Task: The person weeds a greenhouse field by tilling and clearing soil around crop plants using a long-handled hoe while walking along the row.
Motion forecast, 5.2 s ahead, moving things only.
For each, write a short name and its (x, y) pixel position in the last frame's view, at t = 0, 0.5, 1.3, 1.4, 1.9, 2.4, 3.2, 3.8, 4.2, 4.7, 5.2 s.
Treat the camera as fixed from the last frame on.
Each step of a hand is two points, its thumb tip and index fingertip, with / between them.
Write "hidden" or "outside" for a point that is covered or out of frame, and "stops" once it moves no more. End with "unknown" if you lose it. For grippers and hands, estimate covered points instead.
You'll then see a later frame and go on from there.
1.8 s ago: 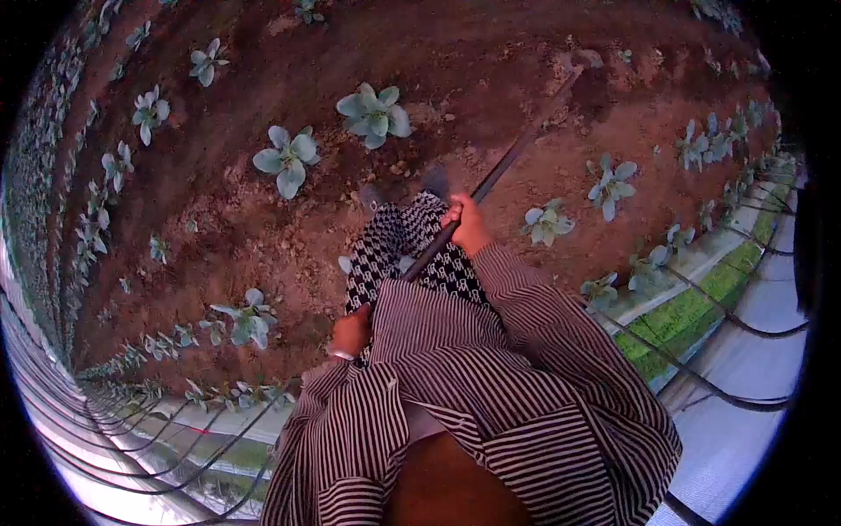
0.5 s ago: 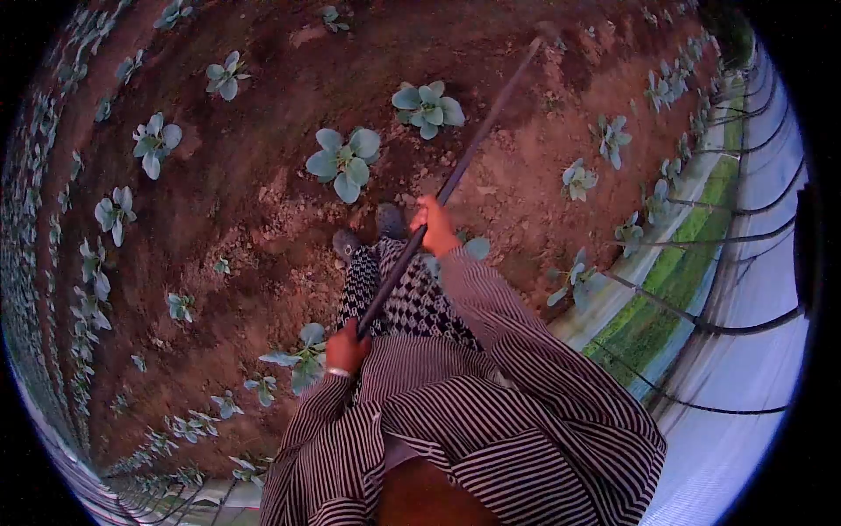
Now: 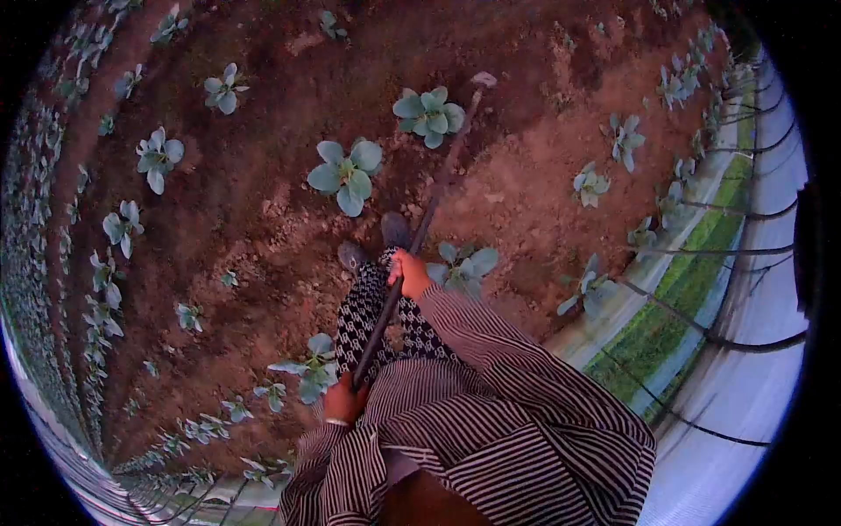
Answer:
long-handled hoe: (424, 227) (432, 190) (298, 274) (297, 293) (298, 255) (290, 285) (280, 290) (266, 353) (294, 342) (300, 351) (272, 399)
left hand: (365, 383)/(351, 377) (381, 331)/(367, 316) (281, 392)/(276, 388) (273, 402)/(267, 398) (277, 381)/(270, 378) (247, 396)/(239, 391) (236, 394)/(230, 381) (208, 405)/(204, 393) (228, 420)/(223, 407) (233, 436)/(226, 419) outside
right hand: (399, 248)/(394, 255) (416, 197)/(420, 205) (288, 279)/(291, 288) (289, 295)/(291, 305) (286, 273)/(289, 280) (269, 303)/(269, 313) (270, 295)/(272, 302) (258, 329)/(262, 318) (280, 306)/(281, 301) (280, 313)/(284, 308) (255, 401)/(257, 392)

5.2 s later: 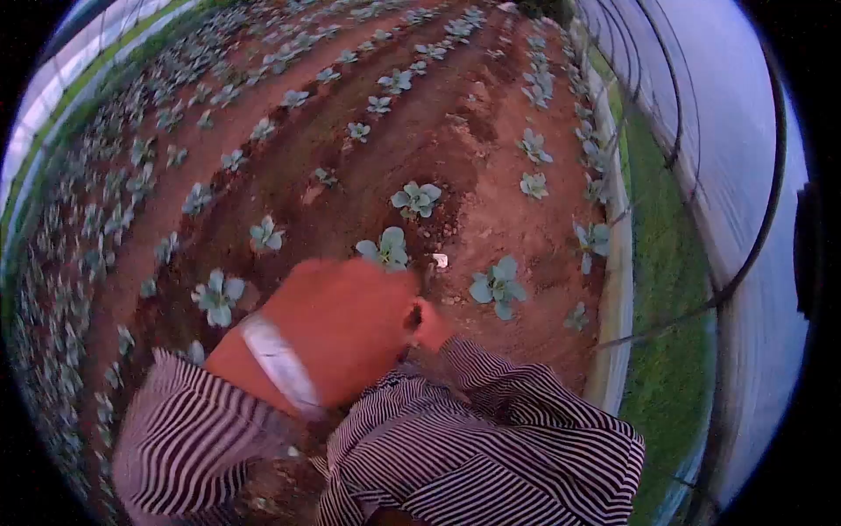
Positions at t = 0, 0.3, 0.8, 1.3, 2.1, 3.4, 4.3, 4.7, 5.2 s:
long-handled hoe: (422, 300) (405, 351) (249, 426) (232, 482) (410, 327) (367, 328) (365, 332) (326, 392) (310, 410)
left hand: (391, 337)/(386, 297) (378, 423)/(367, 382) (298, 462)/(278, 426) (269, 472)/(246, 437) (264, 485)/(236, 445) (325, 409)/(307, 398) (355, 490)/(351, 491) (339, 507)/(337, 505) outside
right hand: (407, 319)/(406, 311) (395, 363)/(393, 353) (330, 486)/(318, 471) outside (402, 327)/(409, 336) (350, 350)/(350, 347) (346, 359)/(354, 365) (319, 406)/(325, 410) (302, 432)/(309, 436)

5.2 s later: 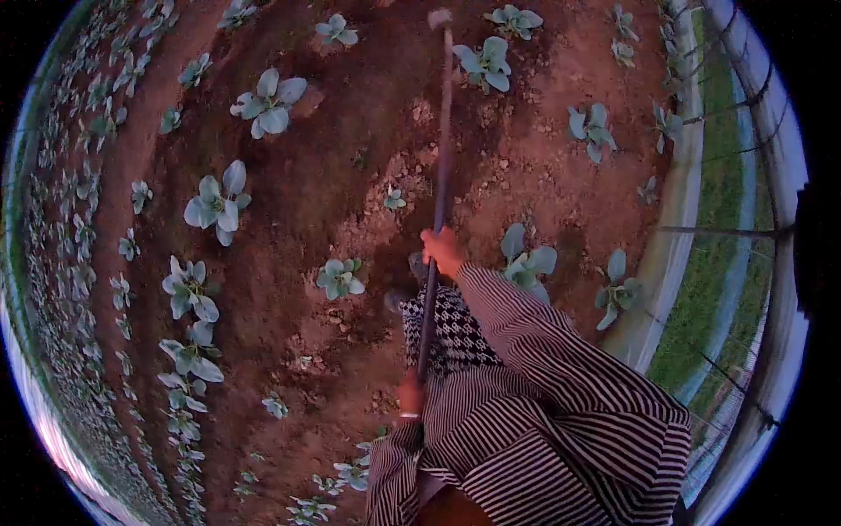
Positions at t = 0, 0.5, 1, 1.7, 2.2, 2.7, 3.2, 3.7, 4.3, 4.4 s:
long-handled hoe: (440, 204) (447, 238) (450, 200) (392, 314) (369, 360) (372, 349) (368, 361) (335, 409) (319, 422) (331, 413)
left hand: (430, 380)/(415, 373) (437, 406)/(424, 398) (452, 352)/(440, 345) (375, 428)/(363, 418) (351, 475)/(341, 469) (358, 462)/(348, 452) (337, 463)/(335, 457) (331, 483)/(332, 479) (329, 487)/(321, 477) (335, 488)/(329, 479)
right hand: (424, 235)/(432, 241) (431, 267)/(434, 272) (440, 216)/(441, 222) (375, 332)/(381, 334) (362, 374)/(361, 378) (367, 363)/(368, 364) (345, 391)/(355, 397) (330, 424)/(332, 427) (310, 436)/(314, 439) (331, 415)/(334, 417)

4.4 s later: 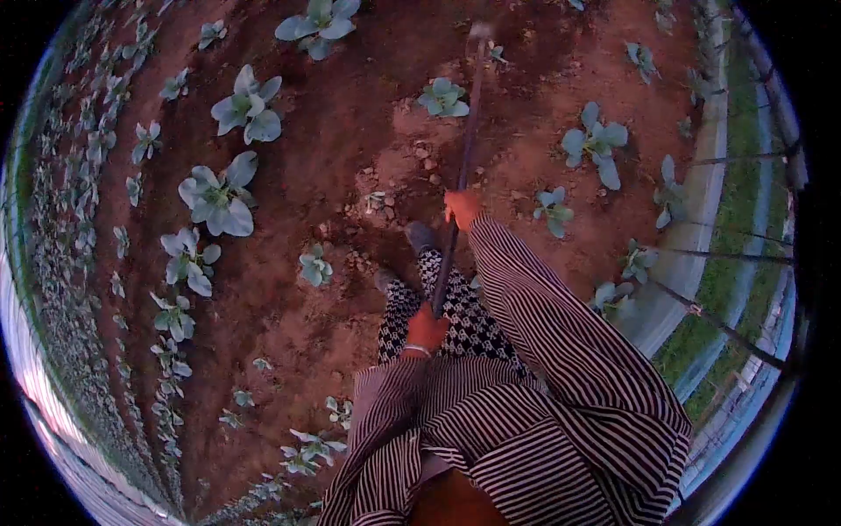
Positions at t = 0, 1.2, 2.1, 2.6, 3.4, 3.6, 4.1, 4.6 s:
long-handled hoe: (464, 174) (361, 316) (343, 349) (305, 369) (278, 403) (284, 394) (289, 410) (276, 430)
left hand: (441, 320)/(428, 308) (350, 433)/(346, 428) (332, 453)/(327, 446) (304, 453)/(299, 444) (285, 464)/(280, 459) (289, 464)/(286, 458) (283, 480)/(279, 475) (276, 479)/(272, 472)
right hand: (446, 201)/(449, 205) (357, 326)/(361, 331) (333, 359)/(341, 365) (290, 384)/(298, 389) (273, 409)/(277, 412) (284, 399)/(287, 401) (282, 424)/(287, 430) (276, 424)/(279, 427)

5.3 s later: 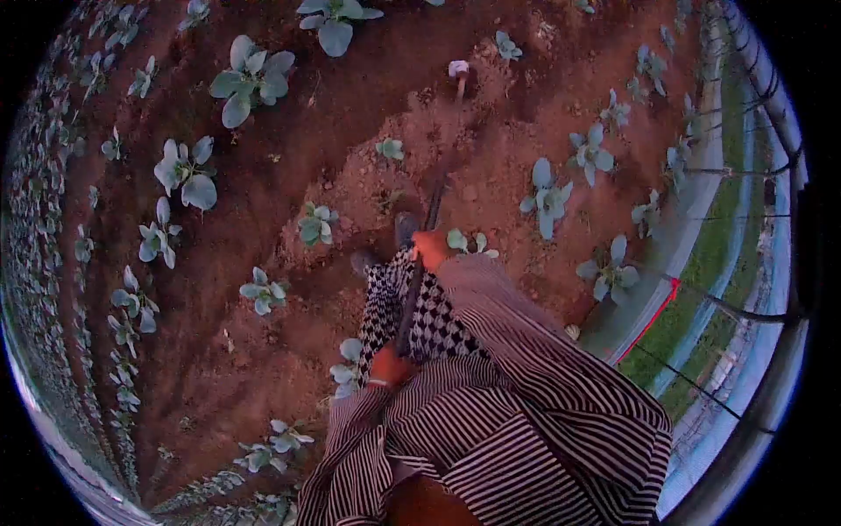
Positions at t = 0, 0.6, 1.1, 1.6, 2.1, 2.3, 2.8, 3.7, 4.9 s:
long-handled hoe: (432, 213) (463, 149) (431, 232) (395, 251) (337, 322) (350, 305) (340, 310) (340, 292) (276, 379)
left hand: (404, 354)/(396, 346) (412, 326)/(401, 310) (368, 388)/(360, 384) (332, 384)/(328, 377) (296, 421)/(293, 414) (300, 411)/(297, 402) (307, 423)/(302, 413) (311, 400)/(306, 391) (263, 462)/(261, 456)
right hand: (415, 236)/(418, 241) (434, 186)/(439, 195) (400, 264)/(414, 274) (363, 275)/(366, 283) (318, 337)/(324, 344) (322, 327)/(328, 335) (327, 324)/(330, 331) (336, 303)/(337, 307) (267, 387)/(274, 393)

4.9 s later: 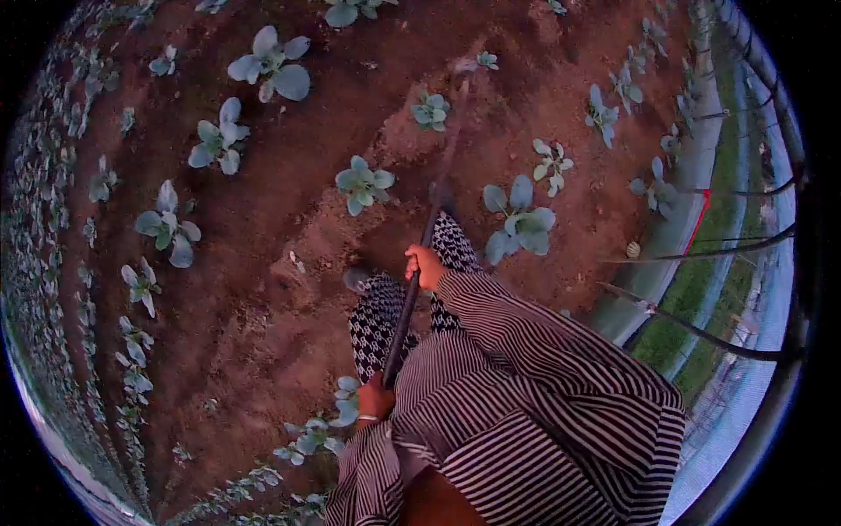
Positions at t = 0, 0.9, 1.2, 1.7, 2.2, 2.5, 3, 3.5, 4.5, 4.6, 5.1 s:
long-handled hoe: (430, 225) (429, 217) (467, 197) (453, 254) (447, 263) (430, 276) (383, 285) (339, 311) (328, 342) (328, 336) (277, 370)
left hand: (389, 384)/(383, 376) (361, 386)/(351, 373) (385, 347)/(376, 332) (350, 398)/(341, 385) (347, 415)/(339, 400) (327, 435)/(320, 418) (302, 425)/(297, 413) (316, 434)/(304, 421) (300, 464)/(293, 455) (295, 462)/(289, 452) (268, 456)/(265, 447)
right hand: (407, 249)/(417, 255) (402, 245)/(407, 254) (440, 213)/(440, 218) (422, 267)/(430, 279) (416, 271)/(426, 284) (395, 290)/(407, 301) (348, 307)/(355, 314) (323, 315)/(327, 319) (310, 359)/(314, 365) (309, 358)/(314, 366) (259, 388)/(267, 395)

